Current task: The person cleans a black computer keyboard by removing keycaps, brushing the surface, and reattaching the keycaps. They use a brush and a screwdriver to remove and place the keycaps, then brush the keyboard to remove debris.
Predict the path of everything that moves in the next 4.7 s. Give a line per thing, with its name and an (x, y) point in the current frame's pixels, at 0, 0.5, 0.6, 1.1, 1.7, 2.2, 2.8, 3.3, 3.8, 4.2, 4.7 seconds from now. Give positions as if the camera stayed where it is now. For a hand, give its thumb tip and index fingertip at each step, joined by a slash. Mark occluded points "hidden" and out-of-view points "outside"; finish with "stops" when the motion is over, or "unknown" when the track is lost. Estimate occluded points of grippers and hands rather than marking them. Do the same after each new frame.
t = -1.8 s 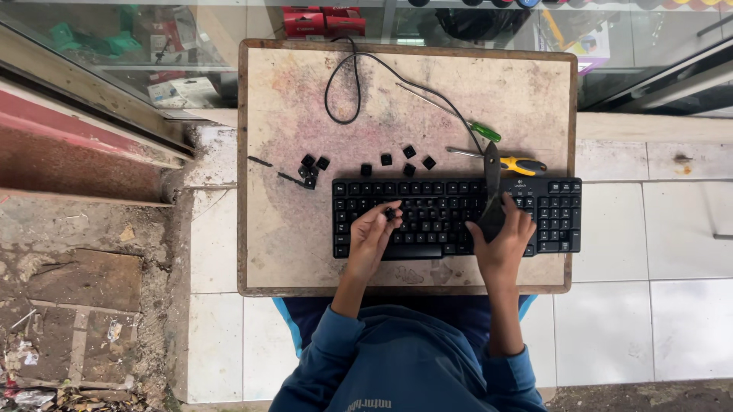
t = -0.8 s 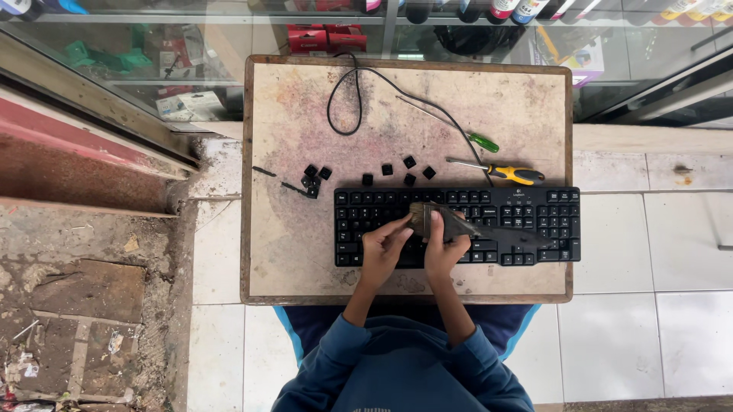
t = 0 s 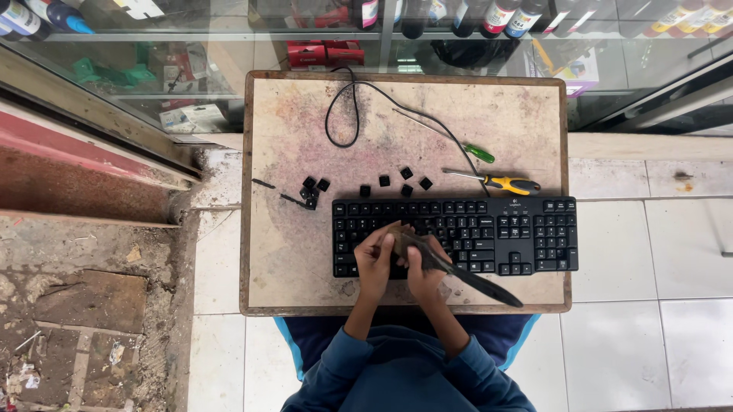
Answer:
flat paintbrush with dark handle: (451, 267) (454, 267) (451, 267) (468, 245) (497, 211) stops
black keycap: (395, 233) (398, 231) (397, 233) (408, 235) (408, 235) (412, 239) (405, 231) stops
left hand: (395, 232)/(402, 220) (397, 235)/(401, 223) (397, 236)/(401, 226) (408, 241)/(411, 230) (405, 238)/(408, 230) (410, 241)/(411, 232) (395, 237)/(396, 224) (398, 236)/(401, 224) stops
right hand: (414, 239)/(406, 252) (417, 238)/(415, 247) (413, 240)/(408, 250) (426, 222)/(436, 220) (494, 223)/(510, 211) (415, 245)/(412, 231) (421, 227)/(421, 208) (422, 223)/(419, 216) (415, 226)/(419, 218) (419, 226)/(424, 216) (419, 225)/(415, 217)

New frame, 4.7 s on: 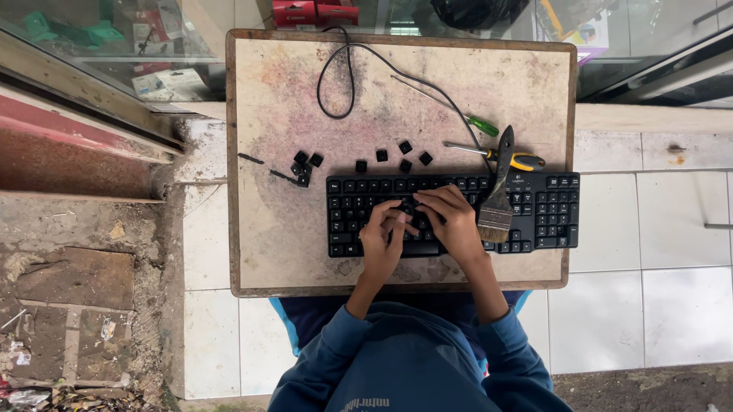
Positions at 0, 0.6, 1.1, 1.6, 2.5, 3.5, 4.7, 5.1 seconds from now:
flat paintbrush with dark handle: (498, 191) (498, 191) (498, 191) (498, 191) (498, 191) (464, 227) (446, 237) (449, 237)
black keycap: (361, 166) (361, 166) (361, 166) (361, 166) (354, 166) (397, 209) stops
left hand: (398, 215)/(401, 204) (399, 215)/(402, 204) (439, 229)/(426, 195) (432, 226)/(425, 196) (364, 165)/(345, 152) (401, 214)/(401, 195) stops
right hand: (419, 203)/(415, 195) (418, 204)/(413, 195) (434, 204)/(427, 190) (427, 204)/(423, 195) (441, 207)/(441, 198) (438, 218)/(441, 208) (415, 209)/(415, 201) (415, 210)/(416, 204)

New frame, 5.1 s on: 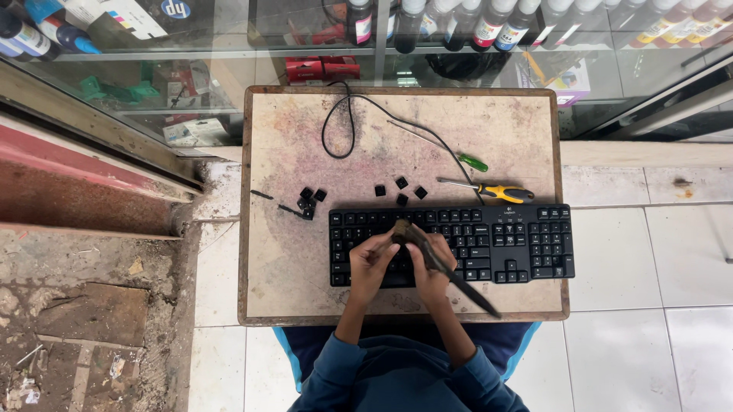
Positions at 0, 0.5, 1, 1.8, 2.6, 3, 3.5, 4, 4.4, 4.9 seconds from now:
flat paintbrush with dark handle: (441, 265) (445, 264) (438, 272) (445, 268) (442, 268) (440, 274) (448, 269) (442, 270) (472, 250) (476, 223)
right hand: (409, 241)/(410, 236) (412, 243)/(411, 241) (403, 248)/(403, 237) (409, 250)/(408, 244) (409, 241)/(409, 235) (405, 248)/(405, 239) (410, 246)/(407, 242) (407, 247)/(409, 239) (445, 236)/(465, 218) (477, 239)/(486, 226)

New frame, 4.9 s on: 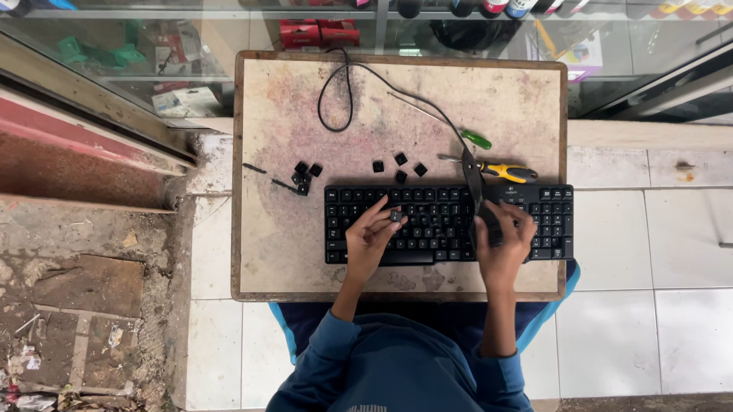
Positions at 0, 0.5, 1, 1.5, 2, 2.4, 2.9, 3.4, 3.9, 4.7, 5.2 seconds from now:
flat paintbrush with dark handle: (479, 200) (472, 198) (472, 198) (472, 198) (472, 198) (472, 198) (482, 198) (501, 204) (480, 232) (447, 213) (440, 218)
black keycap: (378, 166) (378, 166) (378, 166) (378, 166) (378, 166) (378, 166) (378, 166) (377, 162) (378, 194) (386, 197) (377, 196)
left hand: (398, 225)/(389, 197) (393, 224)/(392, 203) (386, 220)/(390, 203) (387, 221)/(391, 205) (433, 242)/(430, 210) (424, 234)/(417, 204) (385, 201)/(391, 186) (381, 167)/(380, 157) (375, 197)/(378, 182) (386, 203)/(386, 183) (375, 201)/(377, 186)
right hand: (478, 217)/(488, 203) (402, 224)/(401, 212) (426, 214)/(424, 201) (424, 213)/(421, 204) (425, 208)/(430, 199) (430, 209)/(434, 200) (477, 208)/(490, 204) (488, 218)/(505, 217) (483, 221)/(491, 213) (440, 202)/(426, 199) (421, 203)/(411, 227)

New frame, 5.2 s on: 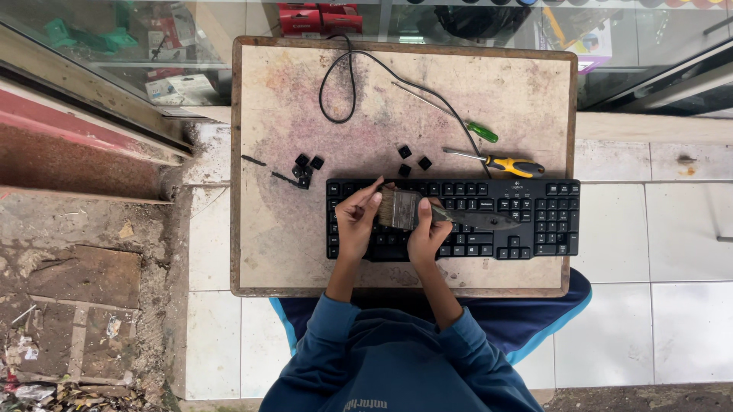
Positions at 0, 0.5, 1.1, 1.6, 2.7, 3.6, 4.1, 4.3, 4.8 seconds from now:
flat paintbrush with dark handle: (444, 214) (457, 222) (462, 226) (454, 226) (454, 215) stops
yellow and black screwdriver: (502, 164) (502, 164) (502, 164) (502, 164) (502, 164) (502, 164) (490, 160) (493, 162) (477, 220)
black keycap: (379, 190) (399, 201) (402, 203) (391, 197) (381, 235) (377, 228) (354, 235) (340, 234) (340, 234)
left hand: (377, 195)/(379, 179) (399, 207)/(401, 193) (400, 210)/(402, 195) (389, 203)/(391, 186) (378, 234)/(378, 239) (375, 232)/(373, 224) (347, 228)/(352, 226) (329, 230)/(338, 227) (332, 228)/(346, 231)
right hand: (424, 197)/(413, 222) (450, 205)/(431, 210) (448, 211)/(429, 218) (440, 194)/(423, 207) (385, 244)/(381, 238) (381, 235)/(378, 216) (486, 169)/(488, 153) (489, 170)/(487, 156) (479, 227)/(479, 216)

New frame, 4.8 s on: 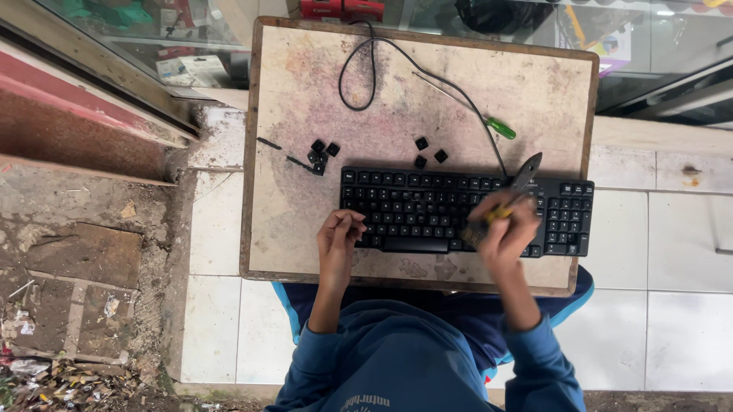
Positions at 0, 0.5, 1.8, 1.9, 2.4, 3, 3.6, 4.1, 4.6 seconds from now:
yellow and black screwdriver: (495, 214) (409, 242) (490, 161) (491, 148) stops
black keycap: hidden (380, 194) (388, 193) (392, 194) (395, 196) (394, 194) (397, 191) (402, 190) (393, 199)
left hand: (346, 215)/(360, 219) (374, 202)/(376, 187) (383, 197)/(385, 190) (388, 197)/(390, 191) (395, 201)/(396, 194) (382, 200)/(384, 200) (379, 200)/(382, 200) (381, 201)/(383, 201) (393, 212)/(394, 209)
right hand: (497, 221)/(497, 210) (408, 260)/(403, 238) (487, 170)/(490, 154) (492, 156)/(490, 138) (398, 198)/(396, 187) (402, 193)/(396, 185) (404, 191)/(400, 185) (407, 193)/(405, 182) (396, 195)/(393, 193)

